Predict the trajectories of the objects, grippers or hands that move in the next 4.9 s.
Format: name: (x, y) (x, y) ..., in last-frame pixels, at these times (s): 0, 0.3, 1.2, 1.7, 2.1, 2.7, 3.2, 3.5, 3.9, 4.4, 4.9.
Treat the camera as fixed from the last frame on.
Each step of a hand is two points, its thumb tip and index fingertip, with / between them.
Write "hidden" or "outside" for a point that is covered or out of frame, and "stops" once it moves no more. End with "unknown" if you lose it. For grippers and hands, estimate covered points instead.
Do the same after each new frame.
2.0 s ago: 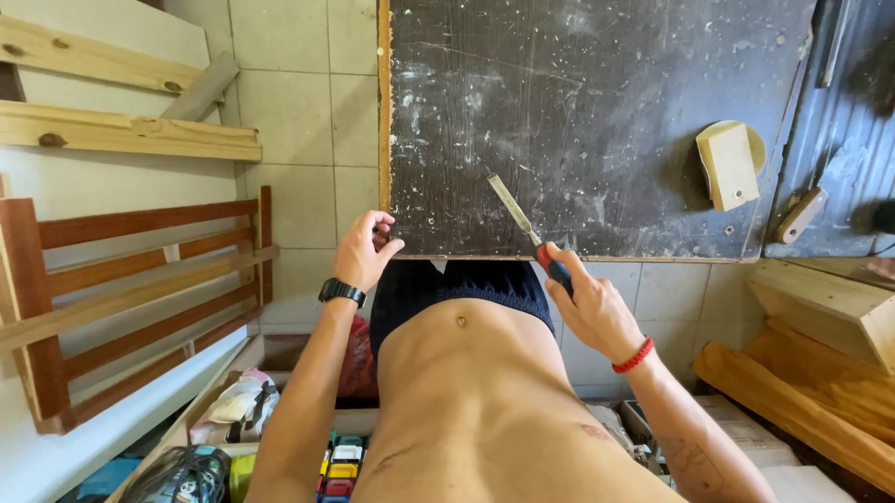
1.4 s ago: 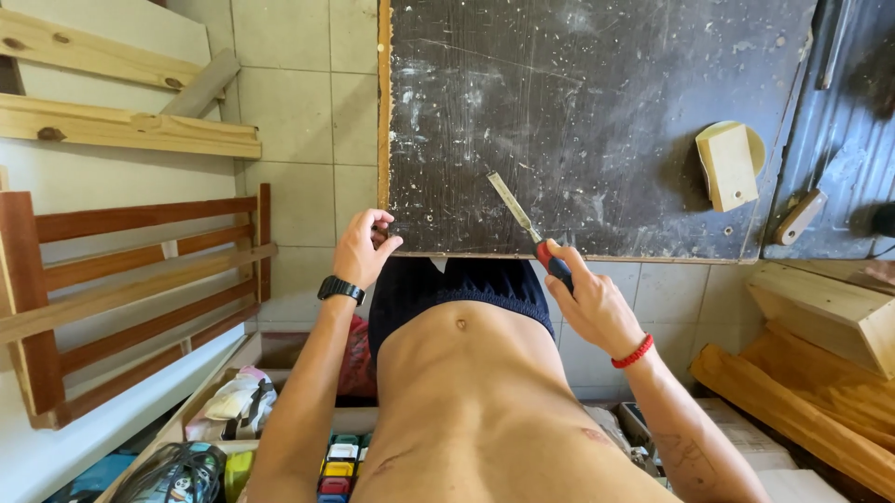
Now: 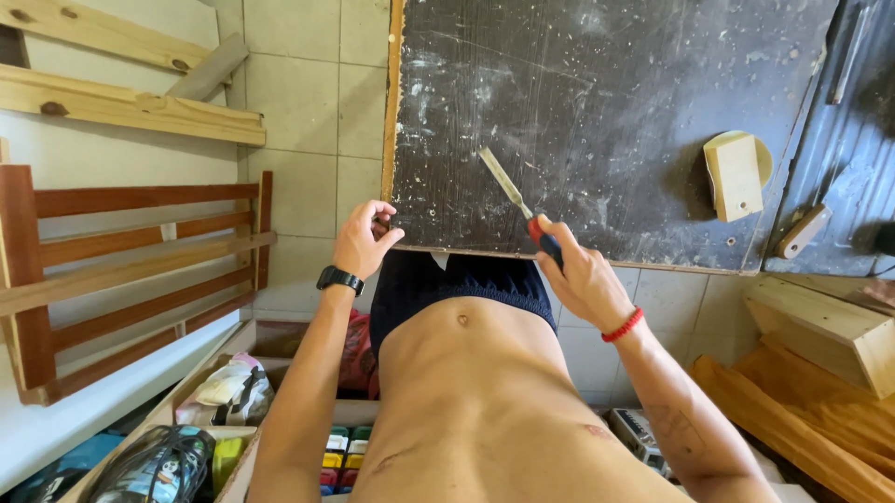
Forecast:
chisel with red and blue handle: (526, 211) (521, 206) (518, 218) (513, 221) (510, 216) (515, 217) (516, 217) (507, 209) (513, 222) (515, 221) (537, 198)
left hand: (402, 234)/(392, 215) (402, 233)/(393, 213) (401, 234)/(391, 214) (400, 235)/(393, 214) (401, 235)/(393, 214) (401, 236)/(393, 216) (400, 236)/(392, 216) (400, 237)/(391, 216) (399, 236)/(391, 216) (403, 231)/(391, 210) (427, 234)/(418, 212)
right hand: (543, 261)/(542, 230) (539, 256)/(537, 228) (538, 267)/(535, 240) (530, 269)/(529, 242) (524, 265)/(523, 235) (534, 265)/(533, 238) (536, 265)/(535, 240) (522, 258)/(522, 234) (528, 266)/(528, 238) (532, 267)/(529, 233) (548, 241)/(547, 206)

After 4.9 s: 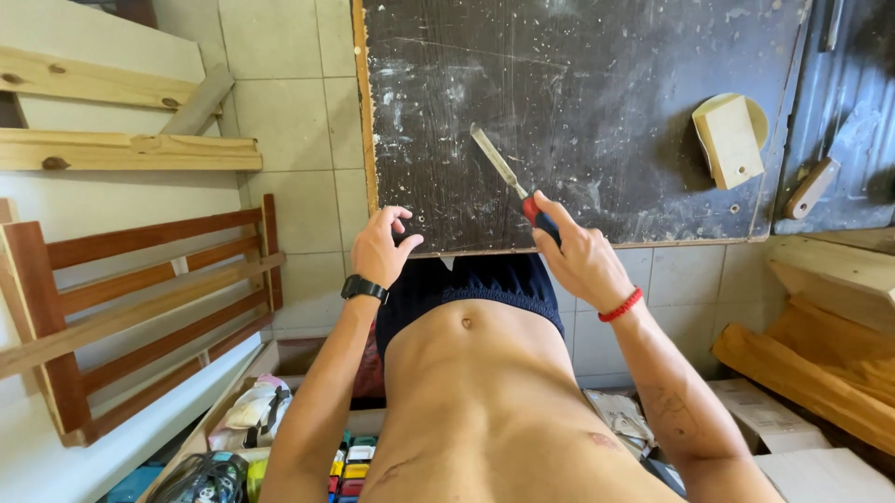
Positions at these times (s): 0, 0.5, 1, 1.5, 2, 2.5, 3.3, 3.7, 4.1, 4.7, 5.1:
chisel with red and blue handle: (520, 191) (516, 191) (500, 200) (489, 203) (490, 210) (497, 202) (539, 190) (590, 181) (516, 150) (498, 161) (543, 197)
left hand: (420, 240)/(408, 220) (423, 238)/(407, 218) (422, 240)/(407, 221) (420, 243)/(408, 220) (420, 242)/(408, 219) (419, 242)/(407, 221) (503, 249)/(518, 204) (374, 103)/(327, 70) (369, 275)/(336, 272) (358, 289)/(348, 287) (368, 285)/(359, 280)
right hand: (537, 235)/(532, 198) (533, 233)/(529, 200) (508, 245)/(510, 209) (490, 248)/(497, 216) (490, 244)/(497, 211) (502, 247)/(507, 215) (555, 240)/(555, 206) (603, 240)/(611, 194) (541, 201)/(529, 160) (517, 212)/(511, 171) (563, 238)/(559, 240)

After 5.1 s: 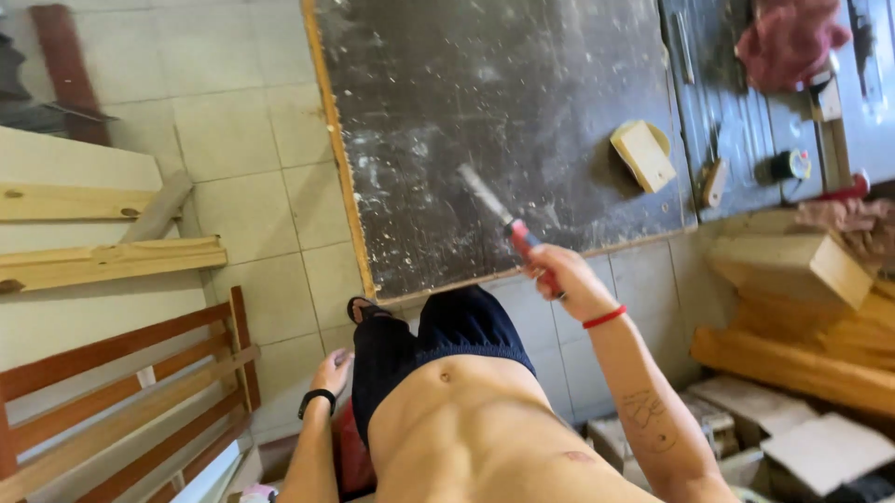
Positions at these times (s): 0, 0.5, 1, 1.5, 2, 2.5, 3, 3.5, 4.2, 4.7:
chisel with red and blue handle: (509, 222) outside outside (762, 256) (717, 181) (646, 185) (572, 301) (563, 297) (716, 231) (721, 211)
left hand: (356, 348)/(345, 346) (339, 308)/(327, 313) (414, 305)/(405, 296) (389, 314)/(361, 326) (423, 321)/(406, 320) (406, 343)/(395, 339) (452, 333)/(446, 322) (543, 307)/(537, 301) (666, 275)/(661, 266) (652, 274)/(646, 267)
right hand: (534, 253)/(530, 256) outside (879, 451)/(877, 448) (726, 279)/(718, 276) (708, 209)/(690, 208) (644, 218)/(633, 216) (594, 348)/(593, 325) (597, 334)/(589, 316) (745, 269)/(730, 254) (747, 248)/(732, 234)

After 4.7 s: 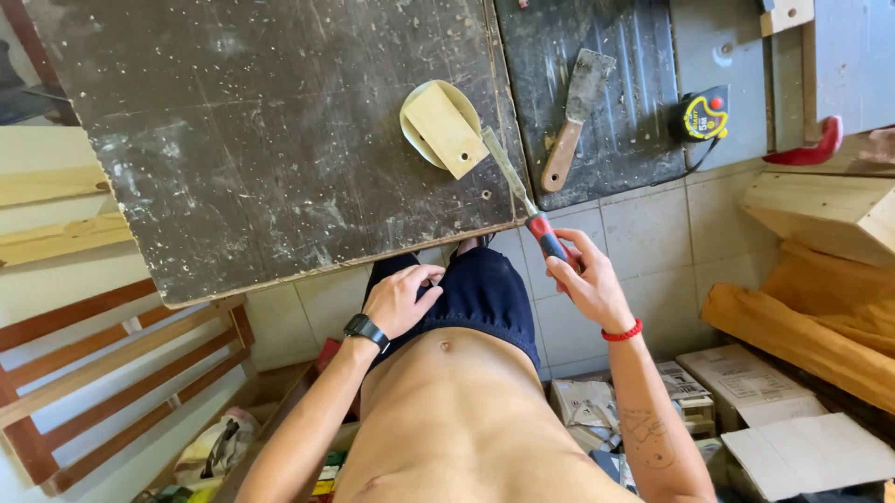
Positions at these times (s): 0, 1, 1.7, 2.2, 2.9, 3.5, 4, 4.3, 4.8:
chisel with red and blue handle: (530, 208) (473, 161) (485, 87) (498, 106) (533, 118) (509, 120) (448, 110) (393, 78) (371, 60)
left hand: (440, 287)/(442, 275) (313, 231)/(322, 222) (348, 223)/(354, 206) (384, 231)/(389, 215) (389, 236)/(391, 224) (383, 240)/(385, 226) (372, 241)/(373, 226) (359, 241)/(360, 225) (348, 243)/(349, 227)
right hand: (550, 261)/(549, 237) (456, 220)/(487, 191) (486, 157)/(498, 109) (493, 175)/(500, 127) (525, 189)/(551, 151) (506, 195)/(531, 153) (455, 194)/(464, 133) (416, 148)/(409, 98) (388, 122)/(379, 78)

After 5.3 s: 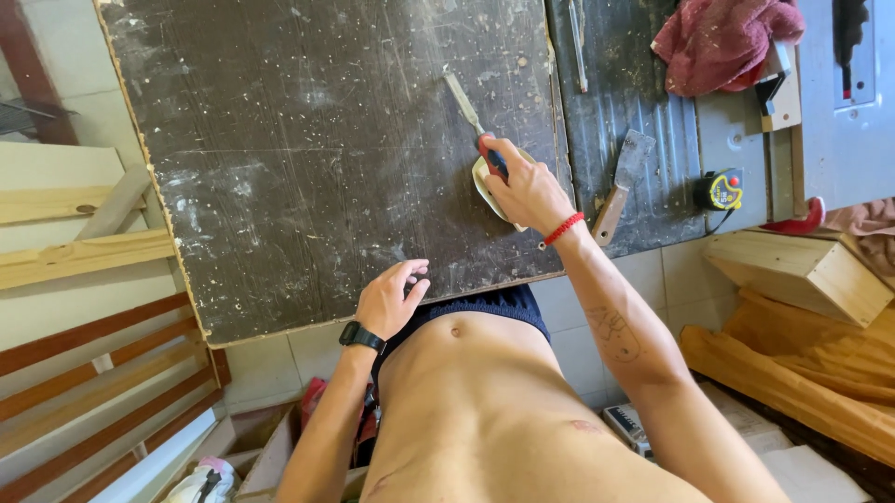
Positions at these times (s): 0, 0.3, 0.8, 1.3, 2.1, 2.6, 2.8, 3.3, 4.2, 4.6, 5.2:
left hand: (425, 282)/(425, 269) (424, 281)/(424, 266) (417, 274)/(415, 256) (496, 191)/(499, 129) (494, 176)/(504, 137) (482, 173)/(503, 133) stops
right hand: (487, 180)/(479, 144) (485, 174)/(479, 141) (499, 168)/(488, 143) (485, 181)/(486, 138) (492, 189)/(497, 149) (488, 186)/(492, 146) stops

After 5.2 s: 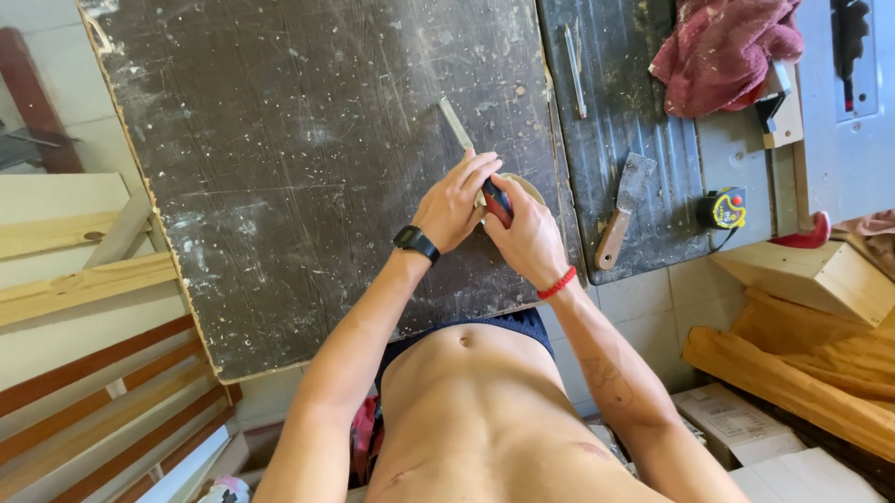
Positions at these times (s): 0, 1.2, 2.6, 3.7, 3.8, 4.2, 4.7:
chisel with red and blue handle: (473, 155) (473, 156) (476, 153) (474, 151) (476, 155) (478, 157) (516, 169)
left hand: (485, 205)/(500, 164) (483, 208)/(501, 161) (490, 208)/(504, 161) (491, 203)/(504, 159) (492, 208)/(504, 163) (495, 210)/(506, 163) (522, 224)/(538, 175)
right hand: (488, 218)/(490, 177) (488, 213)/(488, 174) (489, 210)/(492, 170) (490, 214)/(492, 174) (491, 215)/(494, 176) (488, 217)/(492, 175) (527, 225)/(529, 185)

